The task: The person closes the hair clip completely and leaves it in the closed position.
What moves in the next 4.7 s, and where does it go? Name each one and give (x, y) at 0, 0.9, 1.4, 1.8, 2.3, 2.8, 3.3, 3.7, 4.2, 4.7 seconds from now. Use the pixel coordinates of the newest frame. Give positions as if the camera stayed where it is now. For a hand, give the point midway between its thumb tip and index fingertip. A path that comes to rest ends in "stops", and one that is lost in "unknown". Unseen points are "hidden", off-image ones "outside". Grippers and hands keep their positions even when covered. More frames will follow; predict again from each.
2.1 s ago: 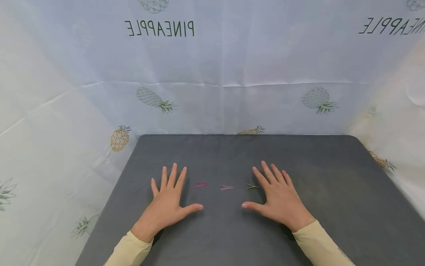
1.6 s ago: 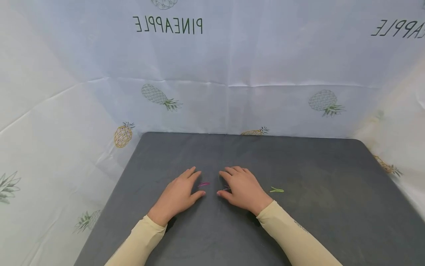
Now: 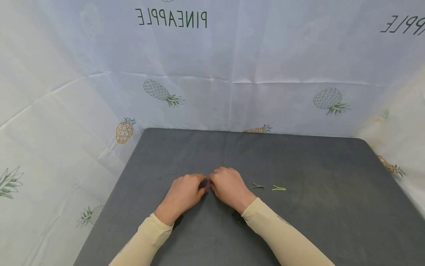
bright pink hair clip: (207, 184) (212, 195) (214, 201) (221, 205) (224, 210) stops
left hand: (203, 192) (210, 201) (212, 206) (218, 210) (222, 215) (223, 215) (223, 215) stops
right hand: (211, 186) (216, 200) (217, 206) (224, 210) (227, 216) stops

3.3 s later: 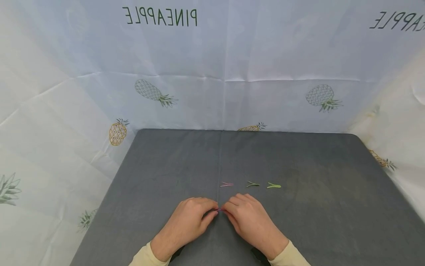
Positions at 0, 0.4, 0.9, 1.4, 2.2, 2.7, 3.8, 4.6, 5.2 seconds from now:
left hand: (218, 215) (217, 217) (217, 217) (217, 218) (218, 218) (216, 220) (215, 222) stops

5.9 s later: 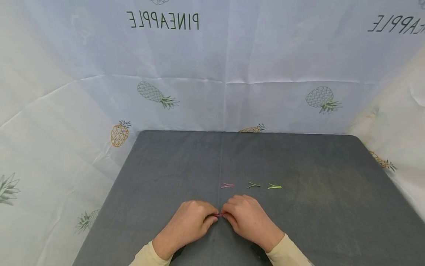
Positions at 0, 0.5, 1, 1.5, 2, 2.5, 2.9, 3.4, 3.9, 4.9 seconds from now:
bright pink hair clip: (220, 215) (214, 203) (203, 190) (201, 186) stops
light pink hair clip: (228, 185) (228, 185) (228, 185) (226, 186) (225, 186) (227, 189) (228, 203) (236, 214) stops
left hand: (217, 222) (212, 208) (202, 194) (199, 189) (201, 187) (213, 194) (225, 208) (233, 218) stops
right hand: (223, 220) (215, 208) (224, 192) (228, 188) (228, 189) (230, 191) (231, 206) (237, 218) stops

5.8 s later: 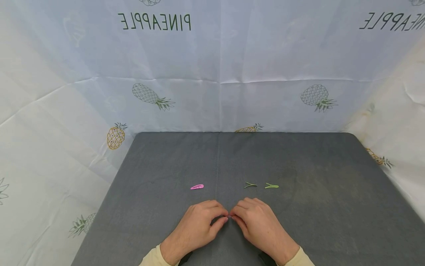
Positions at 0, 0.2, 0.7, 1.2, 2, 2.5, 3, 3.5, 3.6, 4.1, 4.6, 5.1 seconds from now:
light pink hair clip: (229, 216) (229, 216) (229, 218) (229, 218) (229, 220) (228, 220) (230, 223) (229, 222) (229, 222) (229, 219) (229, 209) (228, 196)
left hand: (228, 221) (228, 222) (228, 223) (228, 224) (228, 225) (228, 226) (228, 229) (228, 227) (228, 228) (228, 224) (227, 213) (227, 199)
right hand: (232, 221) (231, 221) (231, 222) (231, 223) (231, 224) (230, 224) (231, 227) (231, 227) (231, 227) (232, 225) (231, 214) (242, 197)

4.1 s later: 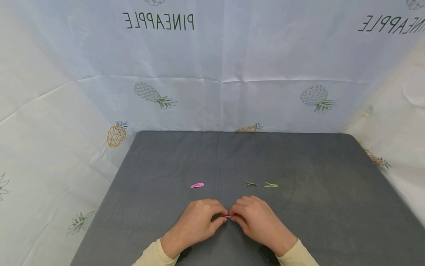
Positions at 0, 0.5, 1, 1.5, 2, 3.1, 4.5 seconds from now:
light pink hair clip: (228, 216) (228, 206) (228, 193) (228, 189) stops
olive green hair clip: (250, 184) (250, 184) (251, 184) (251, 185) (250, 184) (243, 209) (239, 214)
left hand: (227, 221) (227, 210) (226, 196) (226, 192) (226, 189) (237, 216) (238, 218)
right hand: (231, 222) (230, 211) (241, 195) (250, 188) (253, 187) (247, 212) (242, 217)

